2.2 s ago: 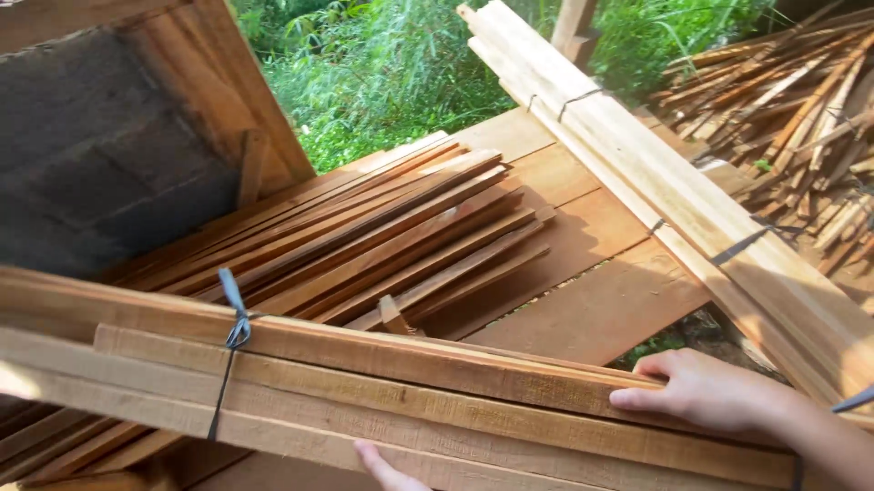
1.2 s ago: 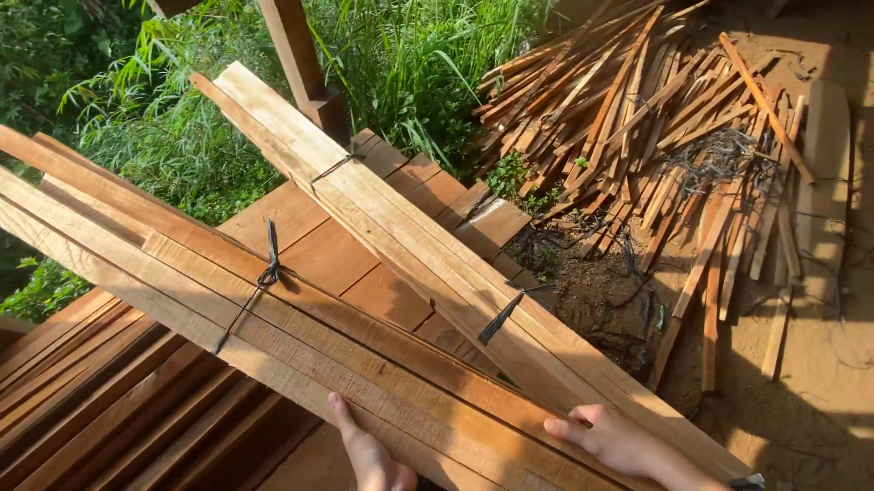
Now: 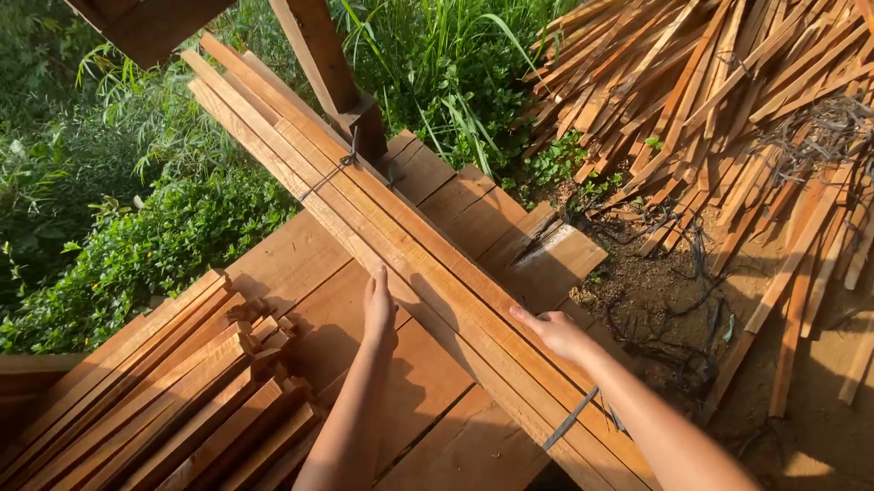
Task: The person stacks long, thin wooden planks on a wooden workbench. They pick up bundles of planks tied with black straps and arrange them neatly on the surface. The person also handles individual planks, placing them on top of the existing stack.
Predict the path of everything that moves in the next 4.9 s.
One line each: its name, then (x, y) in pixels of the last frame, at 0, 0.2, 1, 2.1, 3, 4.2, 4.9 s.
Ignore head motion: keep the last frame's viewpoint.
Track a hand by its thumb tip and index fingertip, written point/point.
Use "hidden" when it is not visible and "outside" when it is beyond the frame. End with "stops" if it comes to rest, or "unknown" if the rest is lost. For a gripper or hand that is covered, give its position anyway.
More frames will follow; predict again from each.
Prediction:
bundle of planks tied with black straps: (437, 291) (418, 292) (415, 297) (420, 300) (421, 281) (408, 253) (385, 230)
left hand: (383, 259)/(377, 274) (393, 325)/(404, 319) (411, 330)/(417, 320) (415, 321)/(431, 316) (409, 320)/(427, 312) (501, 430)/(497, 417) outside
right hand: (507, 315)/(528, 336) (499, 309)/(520, 324) (492, 328)/(499, 305) (468, 289)/(491, 304) (480, 286)/(480, 288) (589, 384)/(592, 369) (677, 483)/(679, 464)

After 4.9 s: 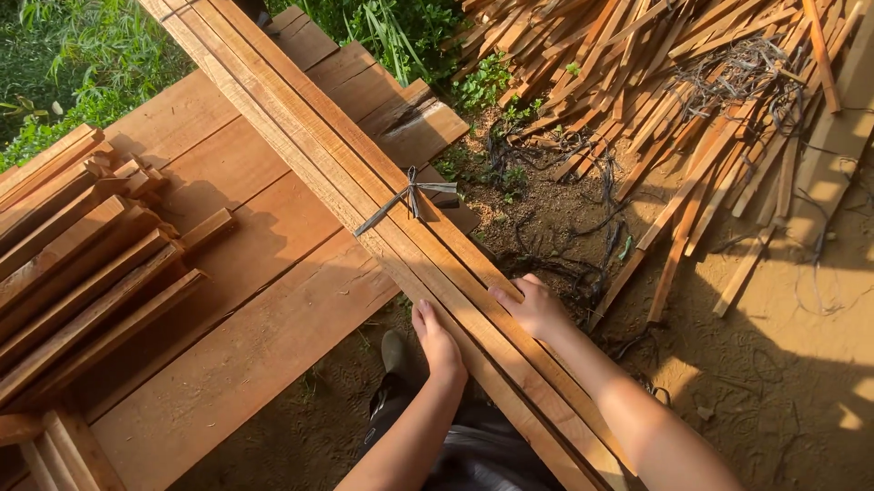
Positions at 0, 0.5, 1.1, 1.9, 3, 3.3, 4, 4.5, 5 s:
bundle of planks tied with black straps: (289, 109) (298, 107) (295, 109) (32, 72) stops
left hand: (423, 292)/(412, 300) (422, 289)/(413, 296) (430, 286)/(413, 288) (142, 396)/(91, 372) outside outside outside outside outside
right hand: (496, 290)/(512, 290) (491, 276)/(509, 272) (500, 277)/(507, 268) (179, 355)/(176, 312) outside outside outside outside outside

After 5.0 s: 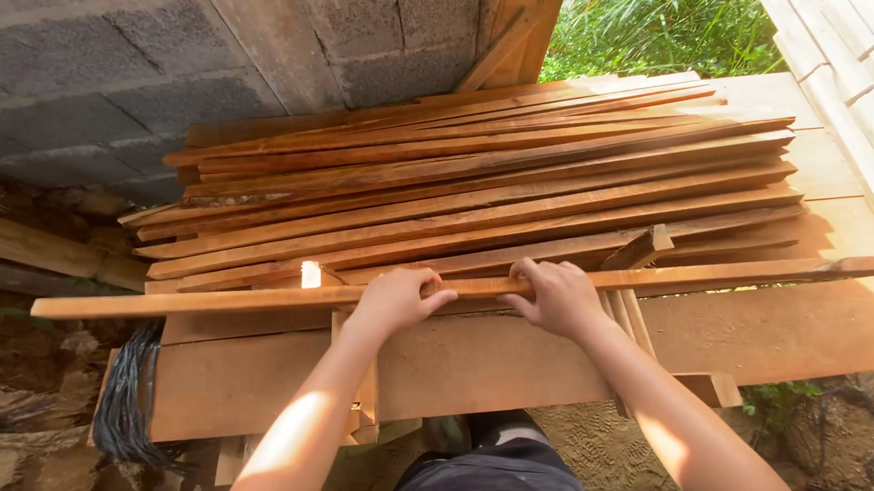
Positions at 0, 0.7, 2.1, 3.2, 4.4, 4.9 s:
long thin wooden plank with dark knot: (471, 288) (470, 308) (489, 379) (494, 381) (489, 377) (482, 384)
left hand: (448, 296)/(437, 290) (448, 322)/(439, 305) (448, 394)/(443, 374) (464, 391)/(457, 379) (457, 393)/(451, 373) (452, 379)/(447, 385)
right hand: (510, 300)/(518, 276) (493, 311)/(496, 296) (510, 385)/(514, 366) (506, 387)/(515, 369) (506, 382)/(515, 366) (507, 368)/(515, 373)

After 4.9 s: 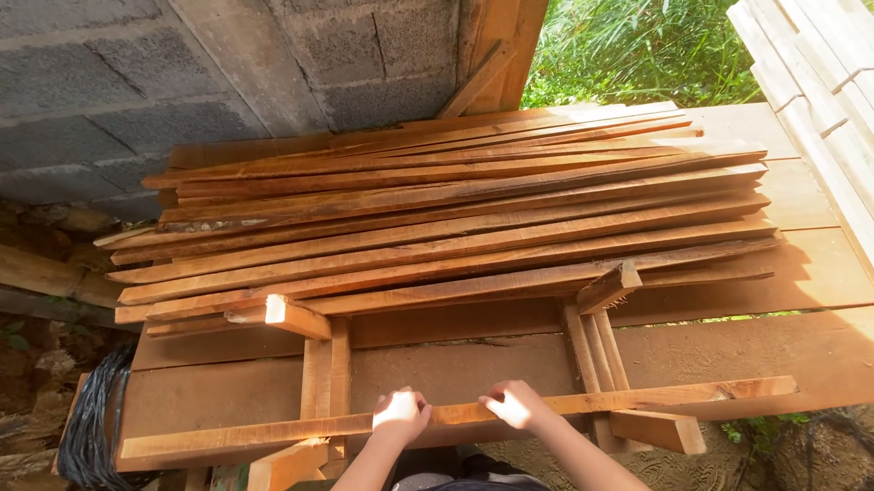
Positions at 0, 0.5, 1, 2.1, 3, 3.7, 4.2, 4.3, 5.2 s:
thin wooden plank with tapered end: (501, 284) (496, 276) (501, 277) (498, 378) (502, 396) (502, 391) (496, 391) stops
left hand: (426, 408)/(421, 415) (403, 309)/(398, 290) (395, 307)/(392, 288) (392, 397)/(393, 374) (430, 436)/(435, 424) (431, 429)/(432, 421) (430, 432)/(429, 424) (429, 431)/(428, 423) (415, 422)/(422, 395)
right hand: (482, 399)/(490, 402) (496, 290)/(501, 269) (501, 294)/(502, 270) (506, 392)/(506, 369) (488, 402)/(494, 384) (465, 399)/(482, 387) (470, 400)/(473, 381) (469, 396)/(474, 379) (517, 425)/(513, 400)

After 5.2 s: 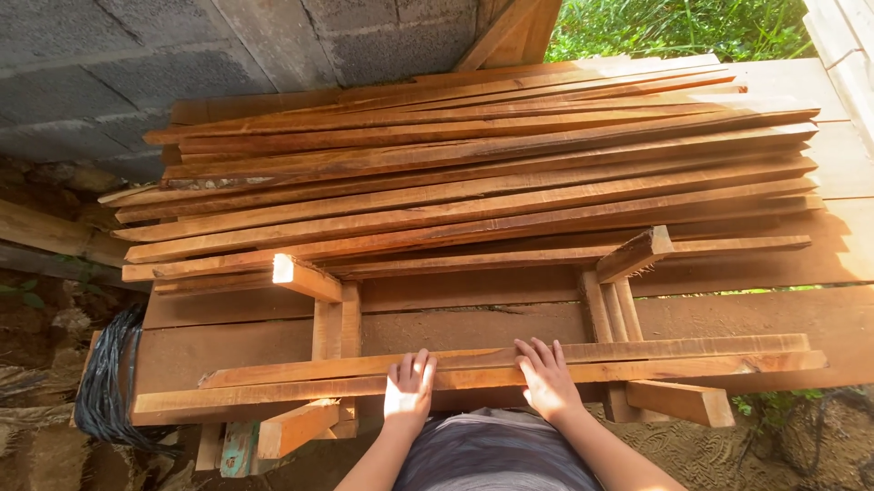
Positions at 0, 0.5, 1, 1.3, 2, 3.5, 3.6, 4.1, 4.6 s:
long thin wooden plank with dark knot: (478, 378) (474, 366) (473, 322) (478, 318) (478, 318) (479, 356) (482, 355) (487, 356) (492, 355)
thin wooden plank with tapered end: (505, 356) (505, 354) (505, 354) (505, 351) (501, 374) (486, 373) stops
left hand: (423, 382)/(430, 355) (415, 386)/(432, 367) (423, 337)/(425, 317) (436, 367)/(432, 343) (423, 390)/(417, 371) (419, 384)/(401, 352) (420, 383)/(403, 351) (417, 387)/(408, 353) (417, 386)/(408, 356)
right hand: (526, 387)/(522, 363) (534, 373)/(525, 360) (516, 336)/(515, 315) (527, 358)/(537, 335) (525, 385)/(524, 361) (480, 365)/(489, 348) (480, 363)/(491, 352) (476, 368)/(486, 348) (473, 364)/(477, 351)

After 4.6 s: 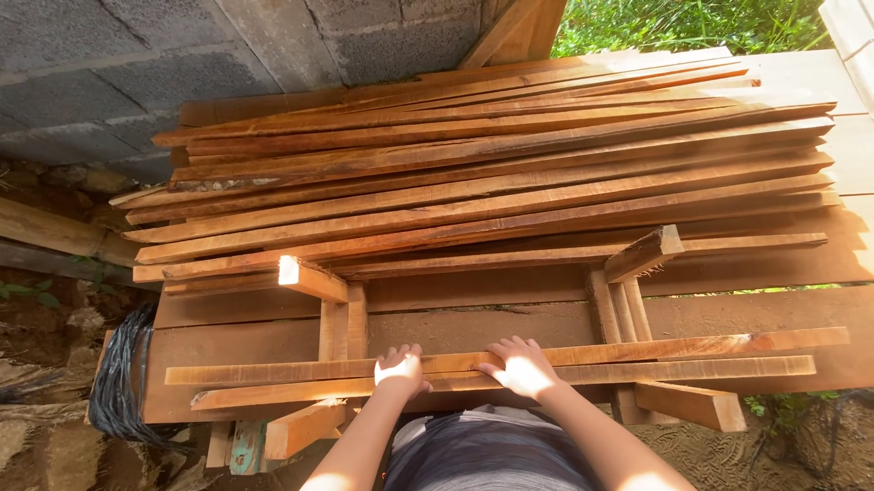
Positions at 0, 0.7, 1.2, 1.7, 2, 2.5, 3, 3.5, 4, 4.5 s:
long thin light-brown wooden plank: (483, 205) (483, 205) (483, 205) (483, 205) (483, 205) (471, 220) (473, 202) (467, 331) (476, 316) (493, 334)
left hand: (427, 388)/(418, 358) (423, 387)/(417, 359) (427, 387)/(422, 352) (434, 346)/(426, 341) (436, 242)/(420, 211) (429, 253)/(420, 228) (413, 224)/(410, 201) (419, 347)/(418, 334) (442, 342)/(437, 320) (448, 387)/(451, 362)
right hand: (484, 367)/(487, 354) (475, 359)/(492, 347) (468, 368)/(501, 365) (494, 318)/(503, 304) (519, 229)/(532, 188) (516, 240)/(534, 207) (543, 222)/(550, 195) (506, 330)/(531, 319) (482, 327)/(500, 306) (474, 342)/(477, 327)

